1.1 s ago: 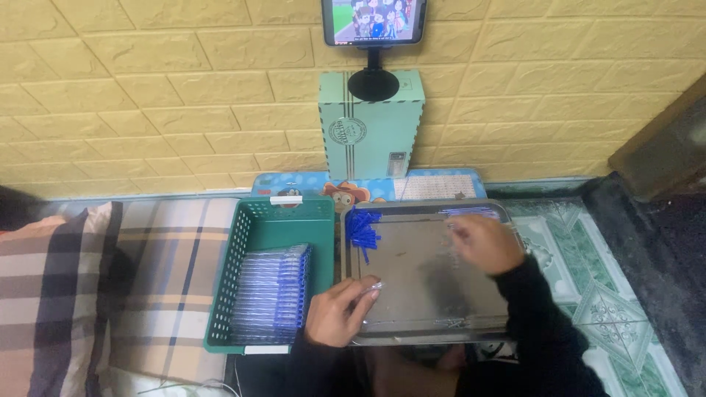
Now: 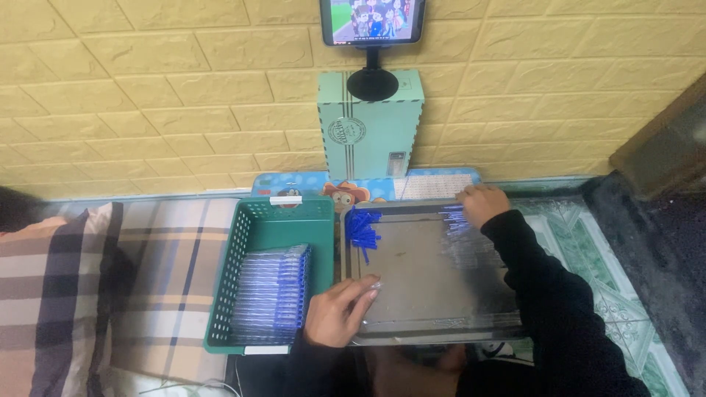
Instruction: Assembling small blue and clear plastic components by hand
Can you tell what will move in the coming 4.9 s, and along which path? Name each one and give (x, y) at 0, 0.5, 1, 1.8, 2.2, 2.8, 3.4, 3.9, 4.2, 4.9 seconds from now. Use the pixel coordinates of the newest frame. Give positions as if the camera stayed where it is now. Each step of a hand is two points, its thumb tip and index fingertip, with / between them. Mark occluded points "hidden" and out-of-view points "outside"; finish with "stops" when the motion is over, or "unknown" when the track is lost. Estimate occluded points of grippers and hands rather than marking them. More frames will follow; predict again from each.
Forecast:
thin blue ink refill: hidden hidden hidden (426, 261) (409, 274) (401, 276) hidden hidden hidden hidden
right hand: (467, 201)/(465, 196) (467, 204)/(463, 192) (468, 209)/(466, 196) (429, 267)/(426, 264) (412, 281)/(406, 277) (407, 284)/(401, 279) (407, 280)/(395, 255) (397, 227)/(391, 218) (386, 217)/(384, 212) (386, 216)/(382, 208)

